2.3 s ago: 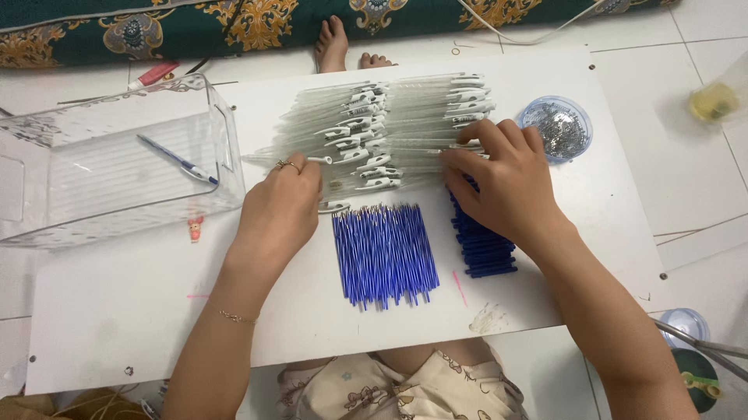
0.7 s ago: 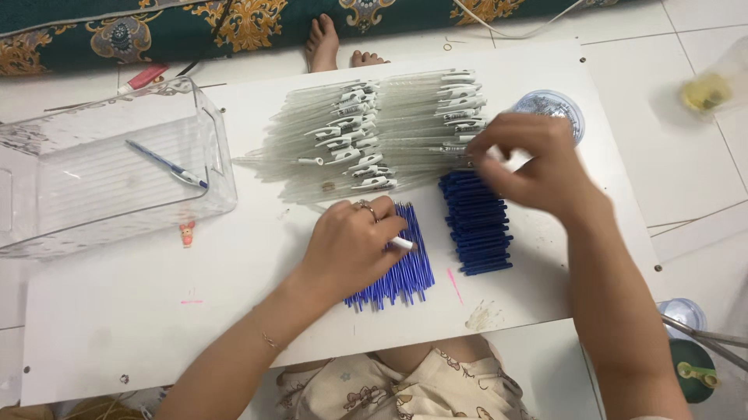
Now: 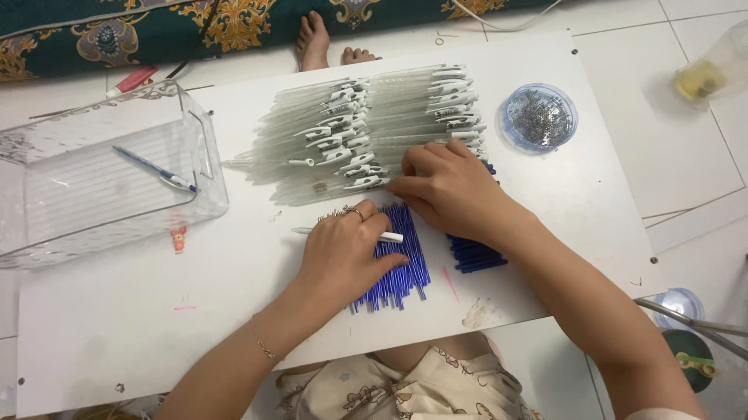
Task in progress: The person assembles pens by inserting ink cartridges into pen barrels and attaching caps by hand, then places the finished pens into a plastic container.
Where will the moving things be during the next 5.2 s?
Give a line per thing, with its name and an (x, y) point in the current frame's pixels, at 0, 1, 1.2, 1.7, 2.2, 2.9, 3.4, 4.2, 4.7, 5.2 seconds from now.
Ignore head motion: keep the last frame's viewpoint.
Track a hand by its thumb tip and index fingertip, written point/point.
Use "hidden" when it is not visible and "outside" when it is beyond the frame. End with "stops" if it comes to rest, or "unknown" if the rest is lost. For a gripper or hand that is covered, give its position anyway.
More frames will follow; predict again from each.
clear pen barrel with white clip: (348, 233) (359, 237) (366, 239) (359, 239) (348, 200) (374, 215) stops
blue ink cartridge: hidden hidden hidden (411, 247) (503, 180) (468, 200) (376, 203) hidden hidden hidden
dark blue pen cap: hidden hidden hidden hidden hidden hidden (474, 243) (474, 219) (442, 197) (443, 200)
left hand: (396, 264)/(384, 237) (386, 241)/(400, 238) (401, 236)/(407, 247) (412, 225)/(418, 236) (383, 214)/(388, 178) (403, 220)/(421, 209) (371, 220)/(396, 204) (376, 218)/(400, 191) (398, 204)/(397, 189) (403, 201)/(404, 190)
right hand: (398, 190)/(394, 190) (405, 190)/(393, 199) (416, 192)/(404, 204) (414, 205)/(401, 205) (429, 193)/(427, 188) (418, 212)/(396, 200) (468, 260)/(460, 255) (454, 221)/(452, 213) (450, 189)/(432, 191) (422, 228)/(422, 181)

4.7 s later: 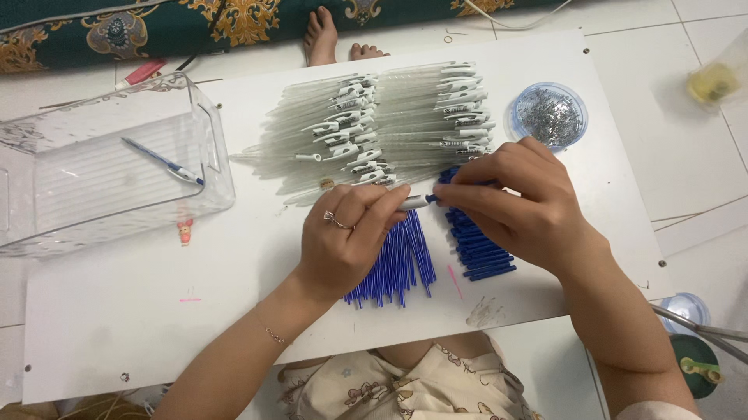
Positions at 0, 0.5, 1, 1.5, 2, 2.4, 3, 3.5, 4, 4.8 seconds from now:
clear pen barrel with white clip: (376, 209) (375, 210) (367, 211) (138, 194) (183, 208) stops
dark blue pen cap: (450, 196) (450, 199) (431, 200) hidden hidden hidden hidden hidden hidden hidden
left hand: (404, 202)/(404, 187) (410, 199)/(411, 188) (406, 205)/(400, 189) (164, 169)/(150, 154) (346, 180)/(339, 184) (428, 254)/(399, 224) (416, 257)/(398, 232) (430, 264)/(425, 247) (433, 258)/(423, 252) (427, 235)/(436, 238)
right hand: (458, 188)/(440, 190) (428, 227)/(430, 179) (435, 195)/(435, 195) (556, 126)/(555, 115) (565, 121)/(562, 123) (584, 90)/(595, 87) (440, 203)/(430, 201) (433, 185)/(426, 189) (430, 187)/(421, 194) (460, 170)/(450, 179)

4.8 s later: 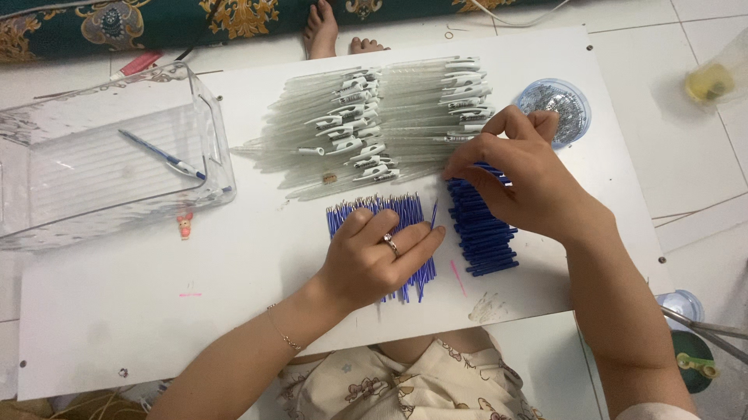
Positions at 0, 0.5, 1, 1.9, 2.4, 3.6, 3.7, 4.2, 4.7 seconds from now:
clear pen barrel with white clip: hidden hidden hidden (339, 186) (340, 186) (371, 195) (372, 198) (364, 187) (365, 192)
blue ink cartridge: (432, 228) (434, 231) (421, 218) (463, 157) (453, 162) (471, 172) (472, 179) (404, 186) (423, 191)
left hand: (430, 229)/(440, 232) (436, 229)/(438, 234) (429, 225)/(412, 203) (358, 183)/(359, 181) (358, 182)/(359, 180) (409, 192)/(399, 202) (412, 196)/(399, 208) (403, 192)/(396, 179) (395, 183)/(418, 186)
right hand: (463, 164)/(453, 173) (455, 176)/(446, 190) (433, 201)/(418, 192) (432, 162)/(420, 162) (422, 167)/(415, 168) (426, 184)/(424, 189) (421, 193)/(421, 188) (507, 262)/(502, 249) (515, 284)/(512, 280)

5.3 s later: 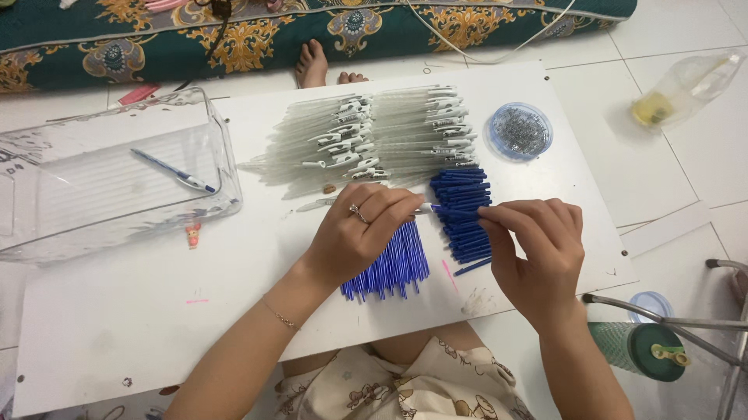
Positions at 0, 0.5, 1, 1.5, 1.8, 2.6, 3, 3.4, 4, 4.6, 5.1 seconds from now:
clear pen barrel with white clip: (368, 207) (374, 209) (379, 213) (385, 220) (384, 222) (382, 225) (380, 229) (377, 230) (380, 224) (381, 229) (388, 235)
dark blue pen cap: (457, 212) (460, 218) (461, 221) (462, 230) (459, 233) (455, 231) (458, 235) (452, 238) (452, 231) (442, 235) (450, 243)
left hand: (414, 206)/(421, 196) (416, 208)/(423, 204) (417, 210)/(426, 207) (426, 222)/(433, 224) (424, 224)/(433, 224) (424, 234)/(427, 226) (430, 245)/(438, 240) (424, 244)/(439, 234) (424, 237)/(424, 226) (422, 243)/(421, 236) (422, 248)/(416, 243)
right hand: (493, 210)/(481, 211) (496, 215)/(488, 220) (493, 214)/(486, 221) (487, 226)/(480, 229) (472, 227)/(472, 231) (465, 227)/(467, 230) (467, 229)/(466, 237) (461, 232)/(458, 235) (464, 230)/(461, 231) (440, 234)/(439, 233) (447, 246)/(447, 236)

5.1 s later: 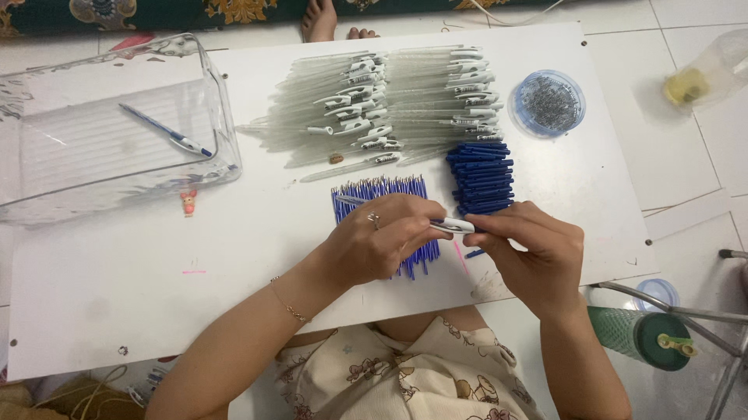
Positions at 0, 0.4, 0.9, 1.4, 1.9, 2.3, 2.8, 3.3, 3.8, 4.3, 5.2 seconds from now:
clear pen barrel with white clip: (406, 215) (359, 177) (159, 142) (158, 87) stops
dark blue pen cap: (475, 228) (327, 174) (203, 128) (202, 78) hidden hidden hidden hidden hidden hidden hidden
blue ink cartridge: hidden hidden hidden hidden (421, 245) (434, 227) (404, 174) (410, 152) (400, 143) (405, 145) (489, 130)
left hand: (442, 231)/(436, 226) (369, 148)/(409, 146) (165, 143)/(160, 119) (409, 267)/(415, 253) (409, 266)/(408, 275) (440, 233)/(447, 233) (409, 179)/(408, 172) (378, 136)/(377, 131) (367, 130)/(361, 126) (372, 136)/(369, 132) (367, 169)/(365, 167)
right hand: (468, 230)/(470, 218) (481, 229)/(487, 199) (485, 265)/(479, 257) (460, 234)/(475, 242) (561, 98)/(560, 87) (562, 102)/(555, 103) (564, 99)/(559, 100) (502, 114)/(506, 100) (457, 160)/(453, 164) (456, 156)/(451, 155) (465, 143)/(468, 145)

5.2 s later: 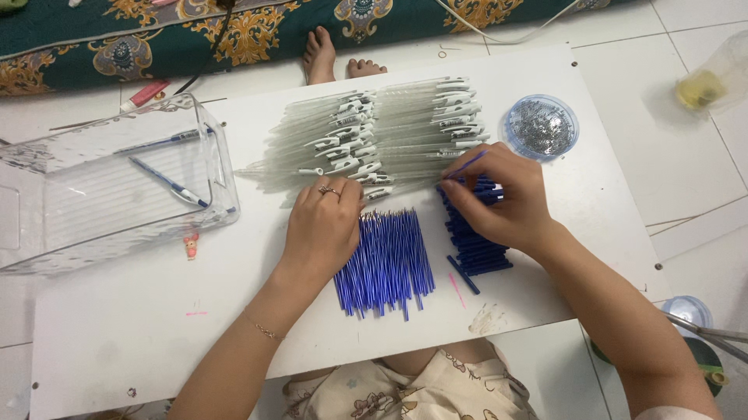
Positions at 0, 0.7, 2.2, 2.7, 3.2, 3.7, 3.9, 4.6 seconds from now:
clear pen barrel with white clip: (345, 201) (349, 203) (359, 206) (364, 202) (355, 213) stops
blue ink cartridge: (465, 166) (477, 141) hidden hidden hidden hidden hidden hidden
dark blue pen cap: (463, 274) (463, 274) (463, 275) (444, 250) (443, 202) (438, 206) (432, 210) (434, 212)
left hand: (357, 203)/(355, 202) (365, 200)/(370, 189) (381, 208)/(385, 195) (385, 204)/(390, 192) (385, 203)/(388, 210) (388, 204)/(381, 217) (393, 205)/(383, 224) (394, 210)/(383, 226)
right hand: (443, 179)/(446, 182) (447, 170)/(444, 165) (458, 276)/(466, 265) (443, 264)/(443, 262) (445, 202)/(443, 198) (437, 199)/(437, 202) (428, 207)/(430, 205) (434, 218)/(439, 209)

